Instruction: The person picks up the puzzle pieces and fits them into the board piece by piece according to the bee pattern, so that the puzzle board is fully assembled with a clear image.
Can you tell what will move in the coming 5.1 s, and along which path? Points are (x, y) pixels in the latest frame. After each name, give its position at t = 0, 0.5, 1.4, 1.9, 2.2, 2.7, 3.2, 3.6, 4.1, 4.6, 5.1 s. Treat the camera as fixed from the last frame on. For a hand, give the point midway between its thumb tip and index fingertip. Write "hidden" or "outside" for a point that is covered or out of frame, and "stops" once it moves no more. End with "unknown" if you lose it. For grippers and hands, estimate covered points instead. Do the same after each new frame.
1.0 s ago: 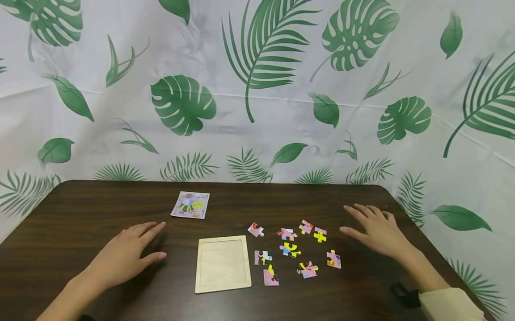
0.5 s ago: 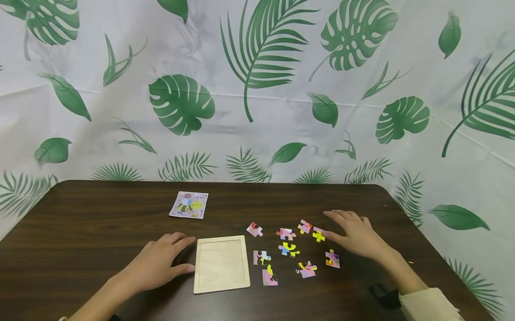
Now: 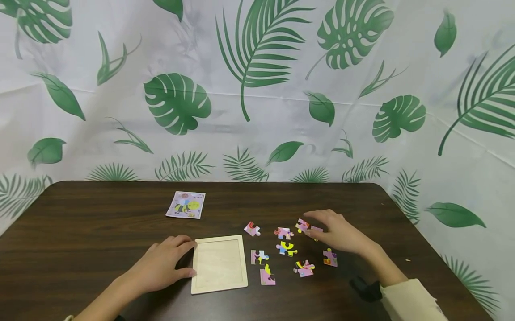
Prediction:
pink corner puzzle piece with half a red lollipop: (252, 229) (252, 229) (252, 229) (254, 230) (255, 229) (256, 230) (255, 230) (247, 231) (219, 246) (207, 250) (205, 248)
right hand: (307, 224) (284, 226) (260, 229) (262, 232) (263, 233) (263, 234) (263, 234) (255, 234) (228, 247) (216, 251) (213, 251)

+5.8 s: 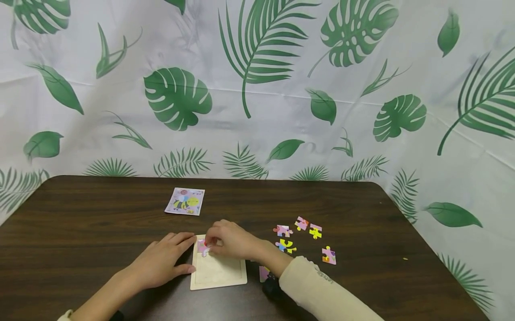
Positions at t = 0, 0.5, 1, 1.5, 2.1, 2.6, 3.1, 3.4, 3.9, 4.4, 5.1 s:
pink edge puzzle piece with a red tab and blue patch: hidden hidden (283, 235) (282, 231) (282, 230) (282, 229) (282, 228) (284, 228) (283, 227) (266, 222) (228, 238)
right hand: (211, 249) (224, 238) (267, 225) (287, 232) (287, 231) (287, 231) (288, 231) (290, 231) (288, 230) (272, 225) (235, 240)

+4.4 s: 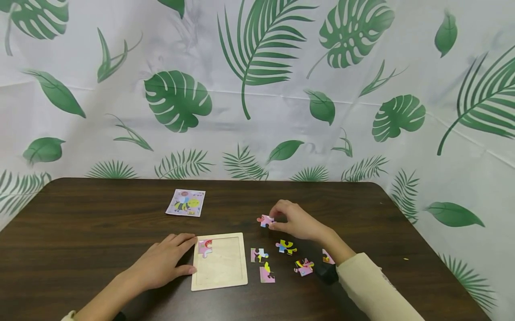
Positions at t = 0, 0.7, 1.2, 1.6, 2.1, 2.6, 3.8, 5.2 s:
pink edge puzzle piece with a red tab and blue patch: (266, 221) (230, 237) (219, 244) stops
right hand: (272, 224) (237, 239) (226, 246) (224, 247) (223, 247) (222, 247) (247, 233) (307, 225)

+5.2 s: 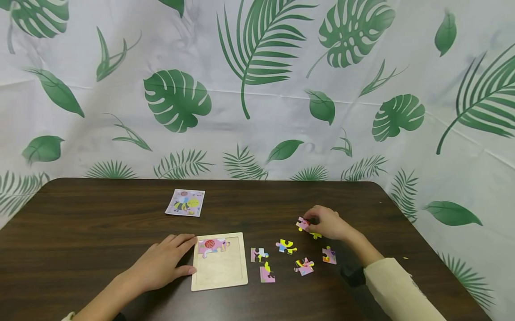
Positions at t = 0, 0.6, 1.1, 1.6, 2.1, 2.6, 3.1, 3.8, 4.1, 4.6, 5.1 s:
pink corner puzzle piece with a red corner and yellow tab: (303, 224) (303, 223) (303, 224) (302, 223) (302, 224) (301, 225) (294, 222) (256, 230) (242, 236) (234, 243) (232, 245)
right hand: (307, 224) (308, 226) (307, 226) (308, 226) (308, 226) (306, 228) (298, 225) (262, 230) (247, 238) (239, 244) (238, 247)

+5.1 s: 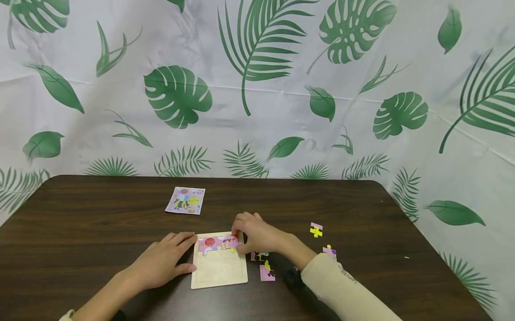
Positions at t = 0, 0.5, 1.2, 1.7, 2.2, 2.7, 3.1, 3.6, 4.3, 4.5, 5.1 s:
right hand: (237, 245) (237, 244) (236, 244) (235, 245) (235, 244) (241, 238) (257, 244) (262, 254) stops

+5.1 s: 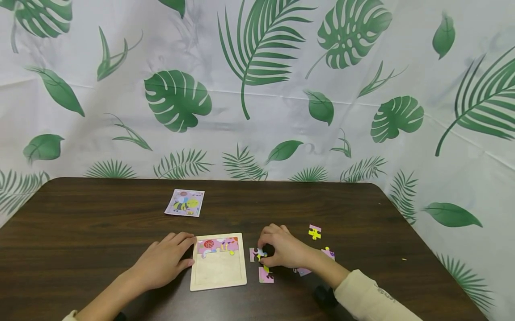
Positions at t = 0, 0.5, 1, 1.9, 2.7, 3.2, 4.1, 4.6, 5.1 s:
pink edge puzzle piece with bee stripes and blue wing: (258, 255) (258, 254) (258, 251) (226, 253) (206, 260) stops
right hand: (262, 257) (262, 257) (262, 254) (231, 254) (212, 262) stops

